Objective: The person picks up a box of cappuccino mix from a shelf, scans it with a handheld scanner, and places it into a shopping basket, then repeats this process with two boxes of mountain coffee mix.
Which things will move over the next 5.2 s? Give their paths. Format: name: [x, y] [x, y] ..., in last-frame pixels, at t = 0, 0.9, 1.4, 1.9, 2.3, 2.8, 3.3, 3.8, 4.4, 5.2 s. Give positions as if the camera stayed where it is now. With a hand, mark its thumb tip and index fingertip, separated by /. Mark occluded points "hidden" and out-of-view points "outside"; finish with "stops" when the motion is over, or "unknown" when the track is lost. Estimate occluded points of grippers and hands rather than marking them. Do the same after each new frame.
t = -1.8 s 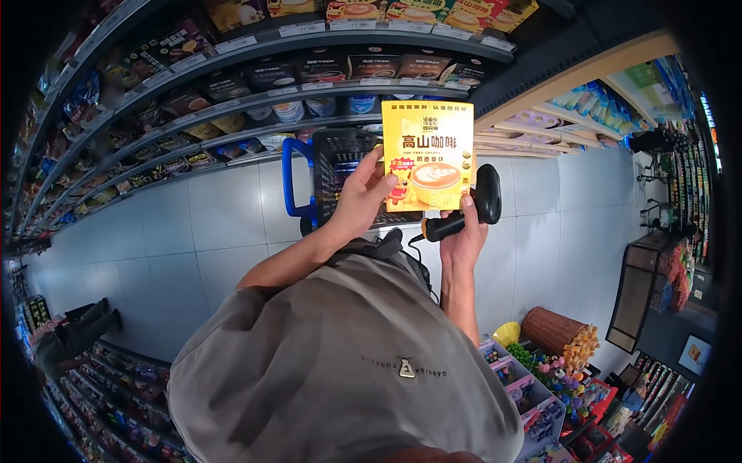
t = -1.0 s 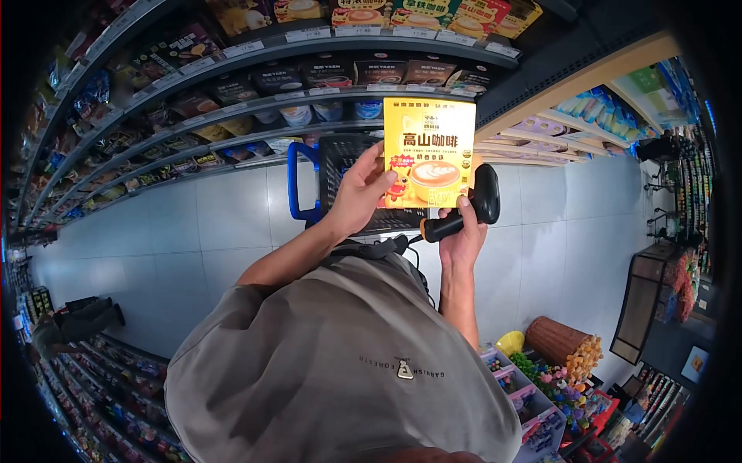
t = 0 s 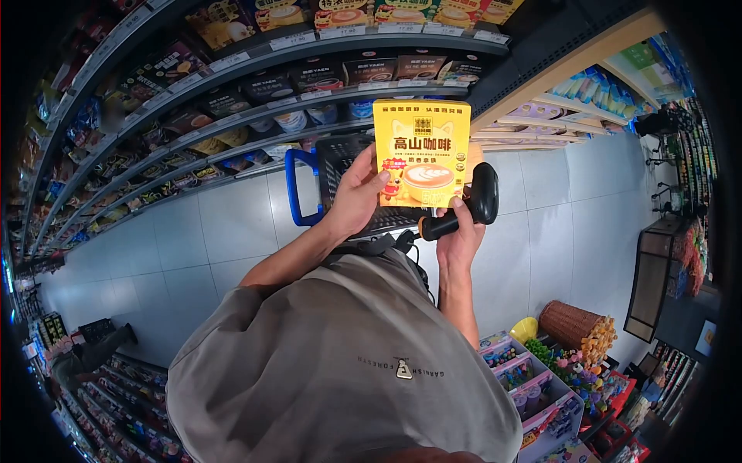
yellow mountain coffee box: [422, 153] [419, 160] [417, 157] [416, 154] [417, 152] [410, 152] [391, 158] [370, 138] [373, 137] [369, 147]
black handheld barcode scanner: [477, 203] [474, 210] [475, 206] [479, 205] [486, 202] [472, 203] [439, 218] [426, 256] [431, 259] [474, 237]
left hand: [390, 173]/[389, 144] [388, 177]/[390, 151] [387, 175]/[389, 153] [386, 173]/[391, 153] [392, 165]/[393, 146] [397, 159]/[391, 134] [389, 147]/[379, 125] [376, 138]/[344, 107] [381, 143]/[347, 104] [353, 130]/[375, 119]
right hand: [457, 199]/[464, 186] [456, 205]/[462, 193] [457, 200]/[464, 190] [456, 198]/[468, 187] [454, 196]/[472, 184] [423, 203]/[449, 197] [398, 212]/[421, 201] [416, 282]/[419, 262] [415, 288]/[418, 279] [448, 244]/[451, 233]

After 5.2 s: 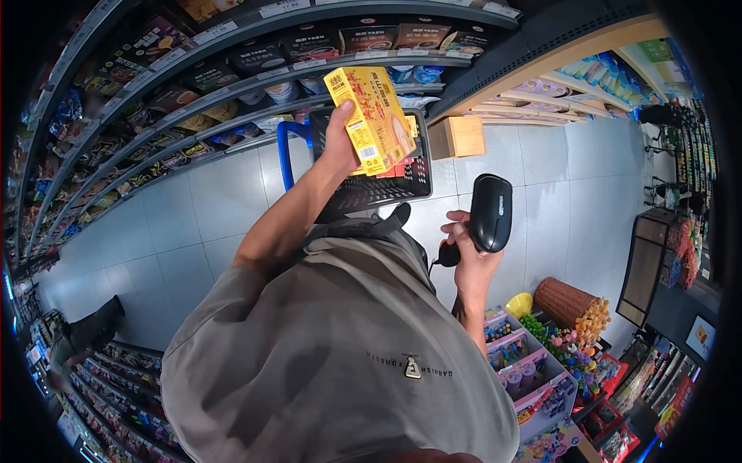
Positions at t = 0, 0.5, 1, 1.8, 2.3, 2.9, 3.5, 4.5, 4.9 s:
yellow mountain coffee box: [371, 119] [400, 142] [422, 142] [422, 147] [417, 160] [410, 158] [409, 165] [418, 180] [420, 177]
black handheld barcode scanner: [485, 220] [462, 186] [488, 178] [509, 187] [493, 212] [487, 175] [478, 181] [450, 169] [445, 168]
left hand: [353, 101]/[377, 89] [352, 110]/[410, 109] [380, 129]/[403, 123] [397, 160]/[399, 130] [382, 141]/[385, 109] [376, 156]/[377, 131] [377, 143]/[374, 143] [377, 158]/[396, 126] [381, 155]/[396, 127]
right hand: [457, 226]/[460, 214] [444, 184]/[446, 176] [460, 181]/[471, 172] [462, 193]/[485, 174] [443, 204]/[474, 182] [456, 183]/[475, 160] [463, 179]/[467, 167] [448, 179]/[427, 173] [444, 168]/[423, 168]

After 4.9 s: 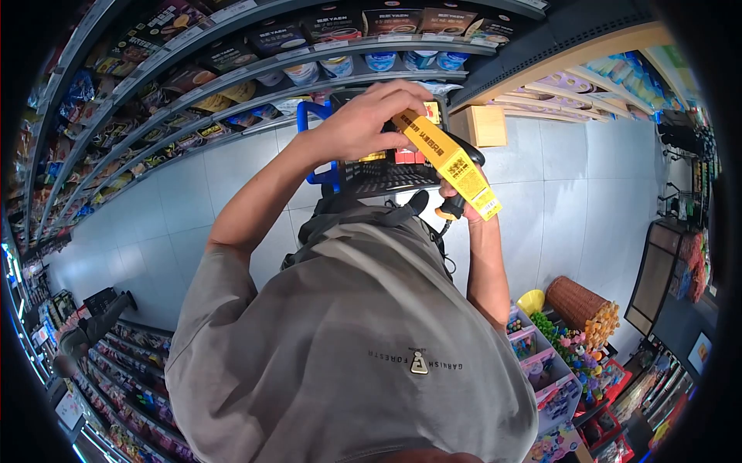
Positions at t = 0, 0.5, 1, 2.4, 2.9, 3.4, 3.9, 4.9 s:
yellow mountain coffee box: [448, 162] [415, 137] [389, 156] [370, 177] [370, 176] [373, 158] [373, 166] [373, 166]
black handheld barcode scanner: [470, 156] [462, 181] [469, 229] [457, 261] [455, 256] [452, 271] [462, 274] [458, 286]
left hand: [408, 137]/[425, 108] [402, 124]/[401, 105] [377, 155]/[378, 142] [370, 164]/[370, 161] [369, 166]/[370, 164] [390, 152]/[388, 151] [549, 29]/[556, 16] outside
right hand: [469, 156]/[448, 155] [463, 168]/[448, 170] [460, 225]/[458, 229] [450, 262]/[450, 267] [448, 257]/[450, 266] [442, 272]/[445, 278] [454, 271]/[455, 274] [452, 280]/[451, 283]

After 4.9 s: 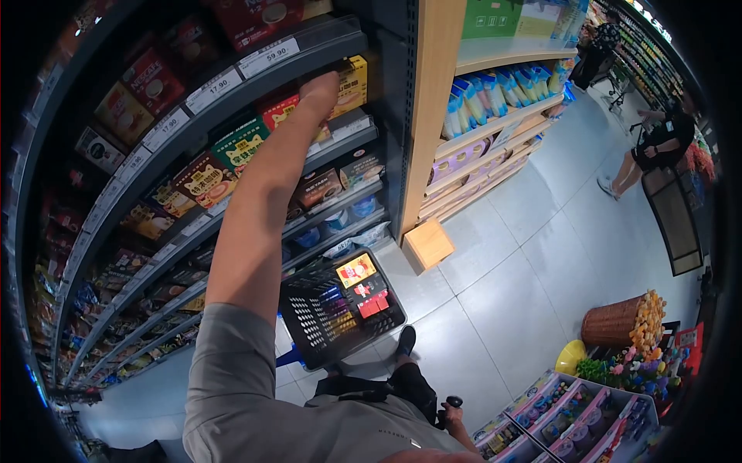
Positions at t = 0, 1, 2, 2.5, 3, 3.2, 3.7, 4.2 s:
yellow mountain coffee box: [348, 86] [354, 80] [328, 103] [252, 183] [265, 292] [257, 296] [261, 298] [268, 301]
black handheld barcode scanner: [451, 405] [444, 396] [441, 381] [453, 349] [390, 309] [361, 318] [341, 309] [348, 309]
left hand: [327, 95]/[332, 86] [325, 93]/[331, 74] [302, 122]/[305, 101] [227, 177]/[199, 132] [233, 257]/[231, 241] [226, 260]/[228, 248] [231, 261]/[236, 252] [255, 309]/[256, 281]
right hand: [442, 403]/[443, 405] [432, 401]/[434, 398] [428, 385]/[430, 384] [442, 346]/[444, 349] [369, 316]/[374, 310] [341, 322]/[347, 311] [323, 316]/[328, 299] [324, 314]/[334, 299]

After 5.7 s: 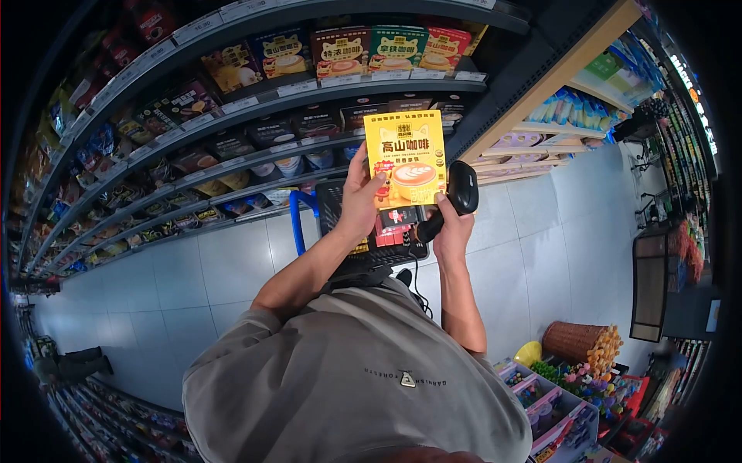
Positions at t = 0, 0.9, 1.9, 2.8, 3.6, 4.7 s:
yellow mountain coffee box: [406, 160] [375, 171] [422, 182] [422, 178] [398, 165] [397, 192]
black handheld barcode scanner: [459, 194] [440, 206] [495, 183] [489, 164] [489, 182] [468, 176]
left hand: [384, 175]/[372, 144] [376, 164]/[400, 162] [366, 172]/[395, 169] [371, 180]/[394, 176] [372, 168]/[387, 166] [400, 194]/[433, 211]
right hand: [440, 195]/[445, 186] [410, 211]/[421, 198] [465, 190]/[476, 172] [466, 175]/[472, 159] [465, 190]/[467, 174] [441, 189]/[450, 175]

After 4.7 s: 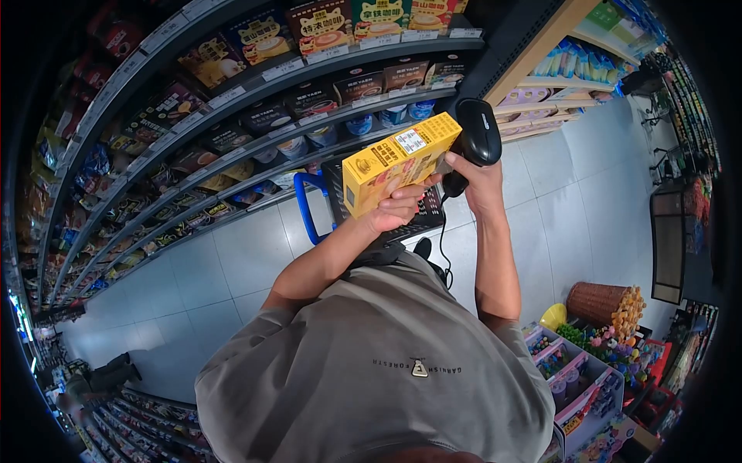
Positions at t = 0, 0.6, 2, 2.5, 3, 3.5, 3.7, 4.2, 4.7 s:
yellow mountain coffee box: [400, 163] [406, 156] [370, 116] [358, 106] [374, 105] [397, 112] [403, 115] stops
black handheld barcode scanner: [475, 138] [479, 134] [439, 230] [447, 250] [441, 248] [438, 239] [437, 236] [435, 232] [448, 222]
left hand: [404, 164]/[442, 179] [391, 152]/[423, 163] [356, 140]/[373, 130] [348, 127]/[363, 117] [358, 130]/[377, 119] [375, 142]/[396, 133] [380, 146]/[401, 135] stops
right hand: [447, 154]/[455, 138] [454, 147]/[459, 125] [422, 255]/[419, 247] [428, 279]/[427, 267] [423, 277]/[419, 269] [420, 266]/[415, 256] [419, 263]/[415, 254] [419, 257]/[413, 251] [425, 245]/[424, 238]

